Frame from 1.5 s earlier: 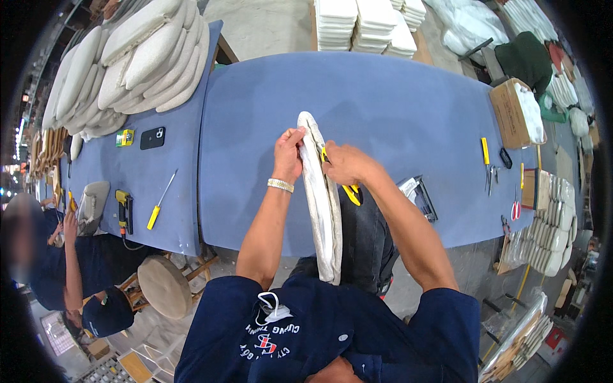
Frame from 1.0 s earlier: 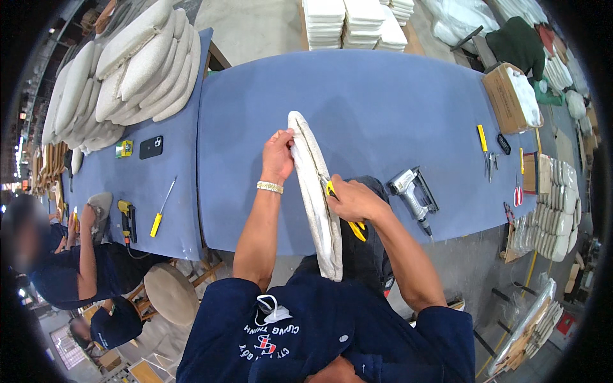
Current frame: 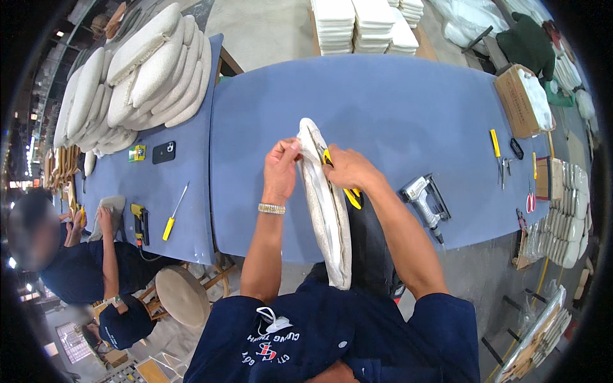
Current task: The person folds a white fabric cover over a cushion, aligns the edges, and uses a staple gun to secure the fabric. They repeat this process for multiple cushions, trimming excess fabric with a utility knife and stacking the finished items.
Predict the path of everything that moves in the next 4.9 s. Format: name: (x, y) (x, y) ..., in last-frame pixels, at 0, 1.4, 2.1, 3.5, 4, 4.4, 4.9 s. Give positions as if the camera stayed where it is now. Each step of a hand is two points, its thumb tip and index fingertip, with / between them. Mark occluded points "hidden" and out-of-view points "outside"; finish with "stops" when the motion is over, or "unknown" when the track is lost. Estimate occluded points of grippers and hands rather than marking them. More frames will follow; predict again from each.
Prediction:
white fabric-covered cushion: (326, 204) (322, 210) (317, 206) (314, 186) (325, 199) (308, 197) (308, 197)
yellow utility knife: (343, 182) (348, 219) (354, 262) (355, 280) (362, 305) (358, 310) (386, 268)
thin strip of white fabric: (300, 146) (320, 147) (309, 156) (333, 225) (336, 210) (311, 207) (347, 232)
left hand: (293, 144)/(293, 151) (316, 146)/(315, 153) (306, 143)/(307, 148) (335, 219)/(332, 221) (328, 206)/(326, 209) (302, 187)/(302, 189) (371, 262)/(374, 258)
right hand: (328, 169)/(335, 160) (338, 204)/(344, 194) (342, 249)/(352, 240) (344, 266)/(355, 258) (351, 297)/(361, 286) (348, 300)/(356, 290) (378, 256)/(378, 238)

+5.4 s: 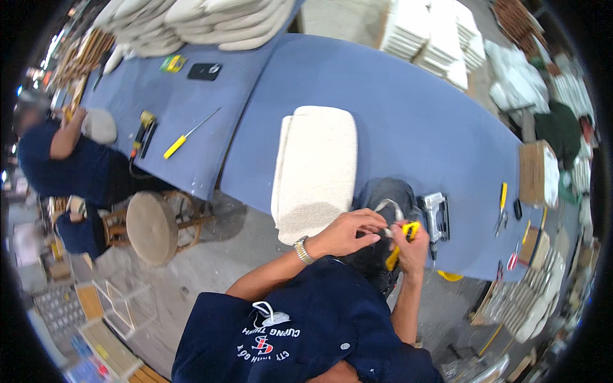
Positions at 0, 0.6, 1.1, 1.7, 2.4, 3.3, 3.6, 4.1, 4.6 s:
yellow utility knife: (402, 244) (397, 260) (402, 308) (380, 354) (342, 367) (467, 330) (500, 277) (512, 243) (466, 222)
thin strip of white fabric: (389, 208) (393, 241) (379, 285) (367, 319) (372, 336) hidden hidden hidden hidden
left hand: (376, 239)/(384, 227) (385, 265)/(402, 228) (369, 277)/(377, 276) (364, 324)/(371, 319) (375, 335)/(373, 335) (430, 280)/(426, 271) (400, 300)/(391, 298) (424, 324)/(422, 313) (386, 331)/(384, 328)
right hand: (393, 226)/(397, 227) (386, 251)/(392, 247) (392, 290)/(399, 293) (366, 330)/(375, 324) (339, 355)/(338, 355) (463, 320)/(465, 318) (491, 269)/(499, 258) (506, 231)/(512, 224) (458, 209)/(464, 196)

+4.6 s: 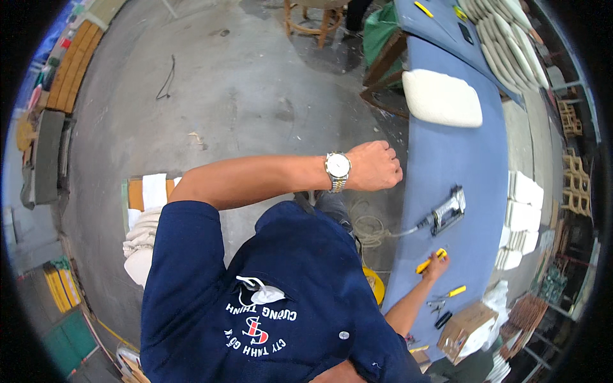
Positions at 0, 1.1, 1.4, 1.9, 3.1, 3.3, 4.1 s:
white fabric-covered cushion: (443, 99) (443, 99) (446, 102) (475, 136) (529, 121) (461, 114) (467, 127)
yellow utility knife: (431, 261) (449, 255) stops
silver pneumatic staple gun: (446, 211) (446, 211) (439, 223) (438, 250) (466, 236) stops
left hand: (383, 175)/(388, 170) (371, 99)/(370, 95) (404, 87)/(390, 86) (443, 125)/(430, 123) (447, 109)/(439, 120) (414, 108)/(406, 112) (448, 102)/(442, 101)
right hand: (433, 251)/(443, 252) (427, 205)/(438, 203) (423, 222)/(439, 228) (434, 242)/(441, 255) (504, 146)/(527, 148) (434, 143)/(456, 134) (440, 167)/(441, 168)

